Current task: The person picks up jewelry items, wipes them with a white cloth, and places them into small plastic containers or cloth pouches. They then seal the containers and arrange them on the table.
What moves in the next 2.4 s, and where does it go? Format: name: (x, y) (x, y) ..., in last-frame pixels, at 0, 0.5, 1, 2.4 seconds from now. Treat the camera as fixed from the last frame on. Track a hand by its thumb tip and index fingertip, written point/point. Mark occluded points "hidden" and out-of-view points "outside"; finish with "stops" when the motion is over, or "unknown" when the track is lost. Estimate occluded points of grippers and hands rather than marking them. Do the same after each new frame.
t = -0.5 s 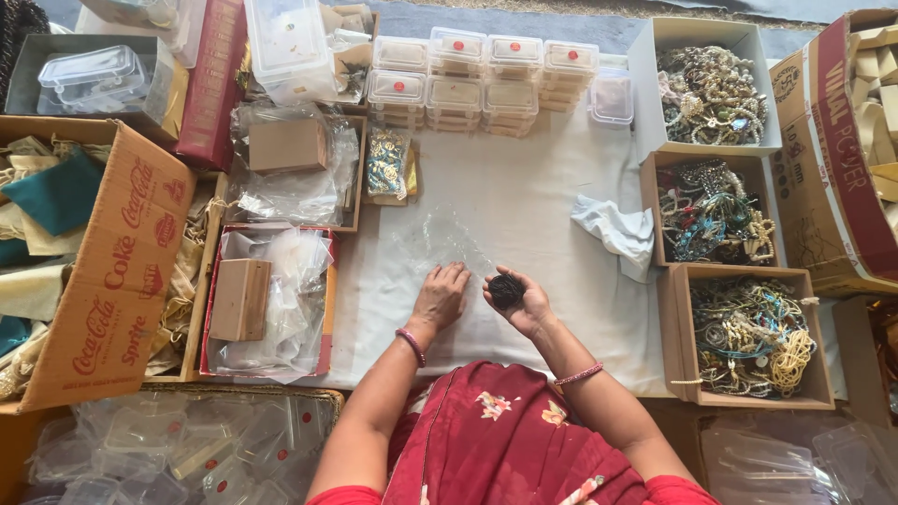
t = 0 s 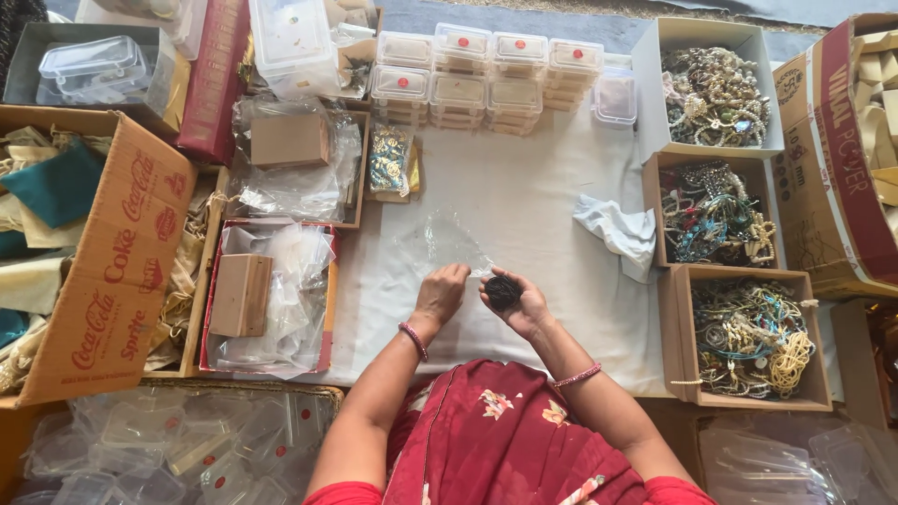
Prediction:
black beaded jewelry bundle: (502, 290) (487, 278) (486, 256) (479, 275)
small clear plastic bag: (452, 245) (449, 247) (469, 227) (480, 268)
left hand: (460, 282)/(464, 277) (471, 281)/(480, 261) (468, 247)/(485, 232) (486, 255)/(482, 244)
right hand: (510, 273)/(493, 269) (505, 264)/(494, 261) (487, 282)/(495, 258) (497, 285)/(513, 227)

